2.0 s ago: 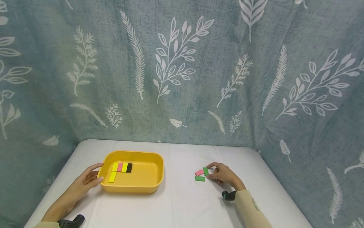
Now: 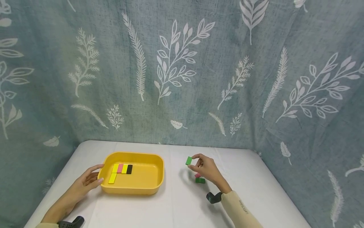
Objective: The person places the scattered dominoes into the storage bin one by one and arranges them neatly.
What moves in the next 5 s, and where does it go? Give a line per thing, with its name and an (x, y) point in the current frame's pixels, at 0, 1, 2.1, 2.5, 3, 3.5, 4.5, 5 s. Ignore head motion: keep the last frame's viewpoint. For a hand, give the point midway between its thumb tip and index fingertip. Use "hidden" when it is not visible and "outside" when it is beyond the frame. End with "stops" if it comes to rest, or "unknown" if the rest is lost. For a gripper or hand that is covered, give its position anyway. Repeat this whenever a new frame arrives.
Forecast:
green domino: (189, 161) (176, 160) (156, 162) (149, 163) (142, 164) (135, 168) (123, 178) (120, 180)
right hand: (194, 161) (181, 160) (162, 161) (156, 162) (149, 164) (143, 168) (132, 177) (128, 178)

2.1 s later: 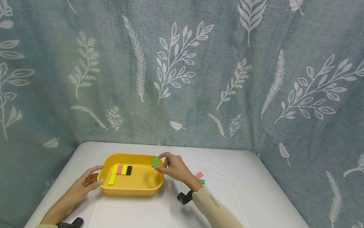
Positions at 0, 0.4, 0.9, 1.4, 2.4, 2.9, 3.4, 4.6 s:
green domino: (155, 162) (148, 163) (142, 165) (134, 169) (123, 179) (119, 181) stops
right hand: (162, 162) (155, 163) (149, 164) (142, 168) (131, 177) (128, 179) (126, 179) (133, 171)

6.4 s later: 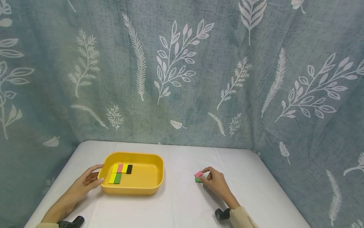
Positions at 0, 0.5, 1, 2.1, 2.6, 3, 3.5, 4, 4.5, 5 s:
green domino: (198, 181) (200, 180) (201, 181) (201, 183) (200, 182) (197, 175) (192, 169) (186, 167) (179, 164) (173, 163)
right hand: (204, 173) (205, 176) (207, 180) (206, 181) (205, 179) (202, 174) (197, 169) (191, 166) (185, 164) (179, 163)

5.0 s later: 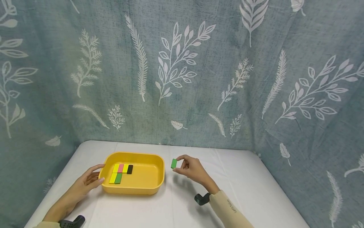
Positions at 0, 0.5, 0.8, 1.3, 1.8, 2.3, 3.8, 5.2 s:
green domino: (173, 163) (163, 163) (156, 164) (148, 166) (140, 168) (132, 171) (123, 179) (123, 178)
right hand: (179, 163) (168, 163) (163, 163) (154, 166) (147, 167) (140, 171) (131, 177) (138, 169)

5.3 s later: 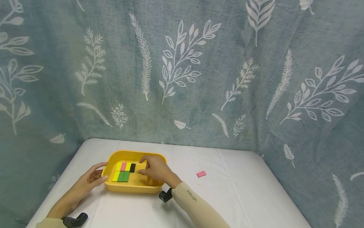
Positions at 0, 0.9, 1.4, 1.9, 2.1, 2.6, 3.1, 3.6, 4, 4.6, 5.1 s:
pink domino: (201, 174) (201, 174) (201, 174) (201, 174) (201, 173) (202, 174) (203, 173) (203, 173) (202, 171) (195, 167) (190, 164)
right hand: (145, 166) (187, 160) (202, 165) (206, 170) (206, 171) (205, 173) (207, 173) (207, 173) (206, 170) (199, 166) (195, 164)

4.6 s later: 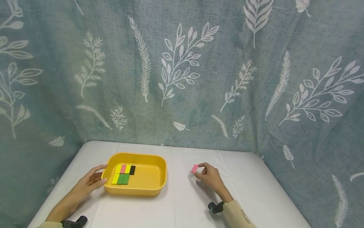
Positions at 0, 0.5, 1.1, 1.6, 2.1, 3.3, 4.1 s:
pink domino: (195, 168) (190, 166) (181, 164) (173, 164) (163, 165) (140, 174) (132, 179)
right hand: (199, 168) (195, 165) (186, 164) (178, 164) (168, 165) (147, 172) (140, 178)

